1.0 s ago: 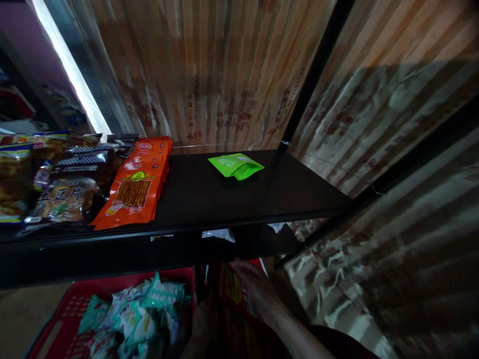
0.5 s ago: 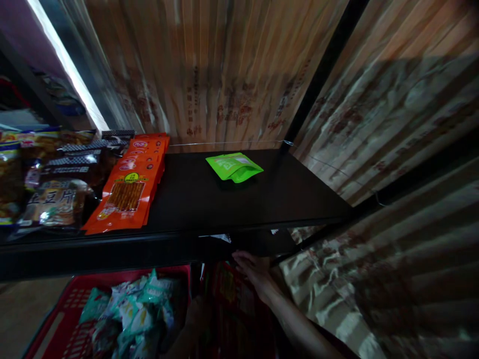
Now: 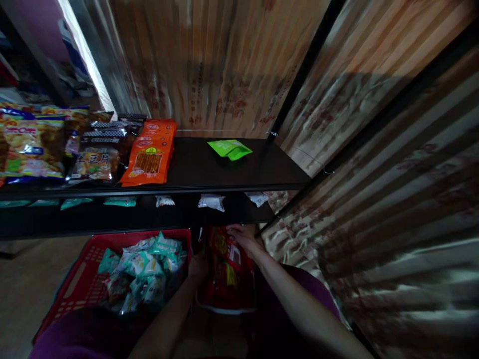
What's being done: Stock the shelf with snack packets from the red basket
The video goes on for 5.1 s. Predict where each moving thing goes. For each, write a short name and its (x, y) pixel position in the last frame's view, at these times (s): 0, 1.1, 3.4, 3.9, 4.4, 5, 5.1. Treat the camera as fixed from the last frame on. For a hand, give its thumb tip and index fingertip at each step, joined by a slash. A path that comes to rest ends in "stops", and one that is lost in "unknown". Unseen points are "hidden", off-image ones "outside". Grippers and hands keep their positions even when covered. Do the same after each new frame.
green rice cracker pouch: hidden hidden (203, 259) (210, 270) (214, 251) (215, 232) (217, 233)
red snack packet with white label: (228, 255) (228, 250) hidden hidden (240, 266) stops
left hand: (208, 261)/(206, 258) (214, 236)/(217, 233) (221, 266)/(221, 270) (209, 253)/(207, 260) (208, 230)/(206, 235) (210, 234)/(211, 231) (212, 239)/(212, 235)

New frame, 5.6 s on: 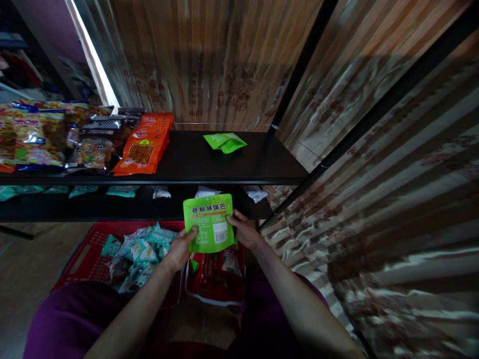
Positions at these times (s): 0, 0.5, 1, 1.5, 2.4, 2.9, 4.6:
green rice cracker pouch: (209, 222) (205, 220) (205, 219) (205, 219) (202, 221) (207, 226) (199, 223)
left hand: (200, 226)/(201, 224) (192, 223)/(198, 221) (196, 238)/(197, 226) (193, 230)/(193, 227) (189, 232)/(190, 229) (211, 252)/(208, 238) (189, 238)/(188, 236)
right hand: (226, 218)/(225, 215) (224, 236)/(218, 224) (226, 231)/(221, 224) (225, 230)/(220, 224) (221, 233)/(220, 225) (210, 254)/(209, 229) (219, 235)/(217, 231)

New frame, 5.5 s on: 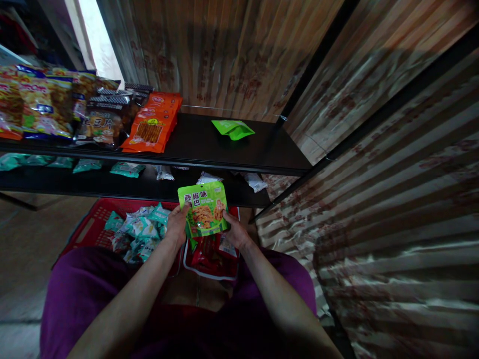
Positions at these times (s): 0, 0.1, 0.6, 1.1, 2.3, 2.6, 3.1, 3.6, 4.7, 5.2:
green rice cracker pouch: (204, 208) (205, 207) (207, 203) (205, 202) (202, 194) (202, 195) (202, 192) (203, 194) (206, 150) (198, 158)
left hand: (191, 203)/(191, 203) (191, 203)/(192, 203) (200, 217)/(197, 214) (199, 217)/(196, 213) (191, 207)/(194, 205) (192, 210)/(195, 208) (193, 211)/(195, 208) (191, 212)/(193, 213) (189, 165)/(191, 170) (185, 167)/(188, 165)
right hand: (223, 212)/(218, 213) (223, 212)/(219, 212) (222, 211)/(220, 210) (219, 213)/(218, 209) (214, 217)/(214, 206) (215, 217)/(215, 206) (213, 215)/(213, 205) (215, 218)/(214, 207) (219, 172)/(217, 166) (216, 170)/(212, 167)

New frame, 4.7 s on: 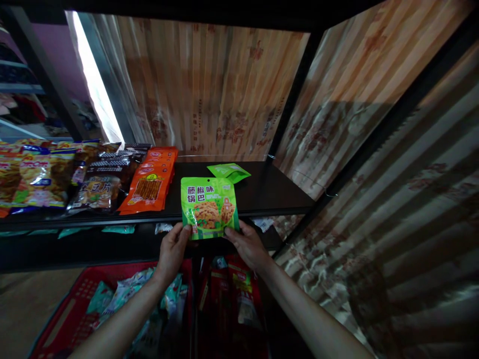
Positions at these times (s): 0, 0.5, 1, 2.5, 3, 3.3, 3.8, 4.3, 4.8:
green rice cracker pouch: (209, 206) (201, 216) (200, 217) (185, 225) (180, 219) (180, 219) (186, 223) (219, 209) (210, 209)
left hand: (193, 227)/(194, 230) (189, 231)/(190, 224) (185, 229)/(187, 224) (176, 230)/(190, 221) (164, 223)/(176, 214) (165, 222)/(176, 213) (190, 229)/(193, 222) (204, 230)/(192, 210) (198, 229)/(193, 225)
right hand: (226, 231)/(222, 221) (222, 229)/(216, 223) (222, 227)/(217, 217) (192, 275)/(179, 268) (217, 243)/(208, 231) (215, 236)/(210, 228) (193, 278)/(200, 226) (238, 221)/(218, 213) (225, 224)/(219, 223)

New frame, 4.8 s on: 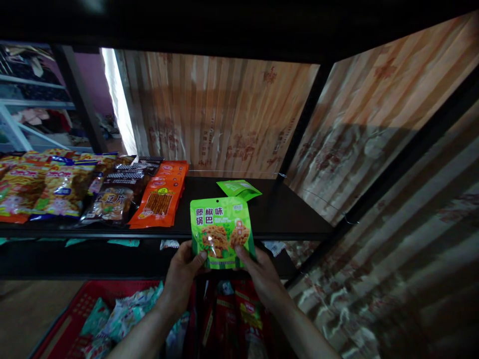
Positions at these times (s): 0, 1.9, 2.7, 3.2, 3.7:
green rice cracker pouch: (222, 231) (205, 174) (203, 168) stops
right hand: (237, 250)/(229, 247) (213, 183)/(212, 178) stops

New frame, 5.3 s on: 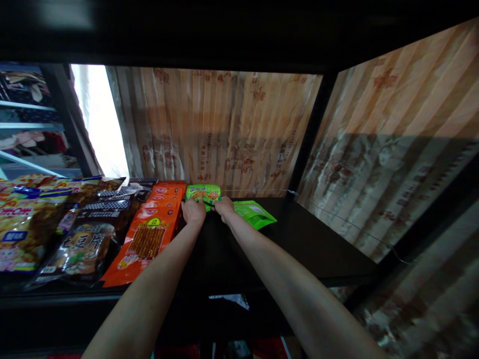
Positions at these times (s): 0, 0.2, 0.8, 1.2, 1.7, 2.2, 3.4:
green rice cracker pouch: (253, 213) (253, 213) (241, 213) (246, 213) (258, 216) (235, 274) (222, 262)
left hand: (200, 200)/(195, 200) (198, 203)/(196, 202) (220, 234)/(225, 228) (242, 228)/(237, 226) (246, 242)/(245, 234) (232, 333)/(221, 314) (229, 323)/(219, 318)
right hand: (209, 204)/(211, 201) (213, 205)/(212, 199) (254, 207)/(246, 201) (262, 214)/(265, 208) (282, 233)/(283, 219) (294, 310)/(278, 277) (255, 355)/(256, 281)

